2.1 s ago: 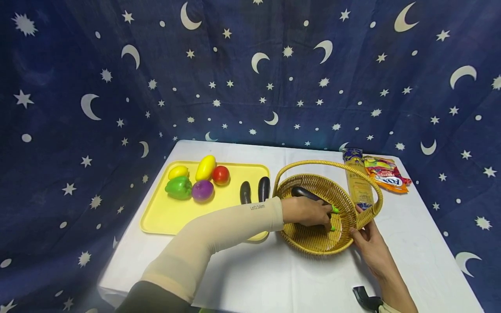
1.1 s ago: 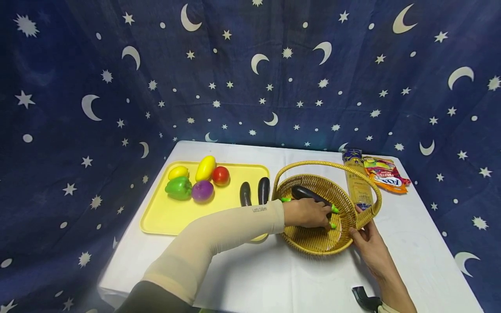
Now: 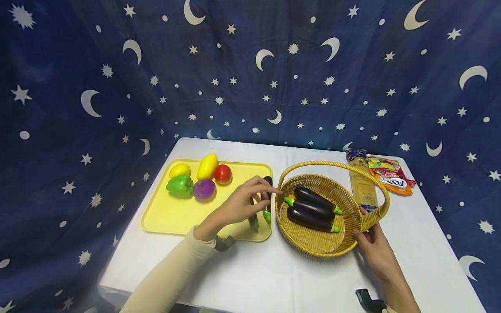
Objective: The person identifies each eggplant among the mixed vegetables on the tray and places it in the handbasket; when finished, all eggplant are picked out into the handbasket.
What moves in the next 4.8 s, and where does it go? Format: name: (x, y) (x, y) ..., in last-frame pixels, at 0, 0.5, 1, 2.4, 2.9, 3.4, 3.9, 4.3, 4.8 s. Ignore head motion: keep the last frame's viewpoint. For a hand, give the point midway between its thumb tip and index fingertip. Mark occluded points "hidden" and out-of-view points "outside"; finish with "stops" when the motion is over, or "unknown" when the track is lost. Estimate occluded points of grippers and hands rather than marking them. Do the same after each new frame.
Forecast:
dark eggplant with grey stem: (252, 216) (252, 216) (248, 203) (232, 190) (240, 185) (311, 210) (324, 221) (310, 216) hidden
left hand: (278, 198) (251, 186) (252, 188) (250, 185) (274, 184) (324, 215) (350, 234) (342, 242) (338, 245)

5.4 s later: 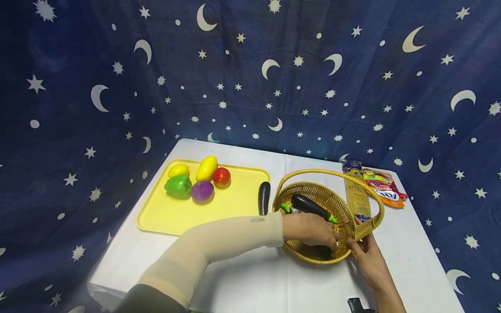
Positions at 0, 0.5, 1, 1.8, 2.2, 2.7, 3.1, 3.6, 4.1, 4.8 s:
left hand: (328, 254) (332, 252) (339, 251) (337, 250) (337, 252) (332, 258) (342, 252) (297, 188) (265, 180) (267, 191)

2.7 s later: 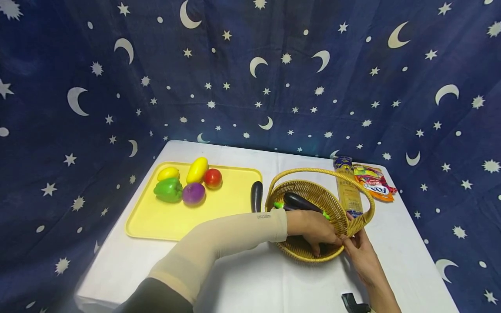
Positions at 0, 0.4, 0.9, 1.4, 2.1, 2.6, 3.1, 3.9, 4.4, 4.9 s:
dark eggplant with green stem: (256, 199) (256, 199) (256, 199) (256, 199) (251, 199) (245, 192) (243, 185) (301, 202) (314, 206) (314, 204)
left hand: (326, 255) (335, 250) (289, 188) (257, 179) (259, 191) (253, 185) (253, 180) (312, 212) (330, 214) (322, 208)

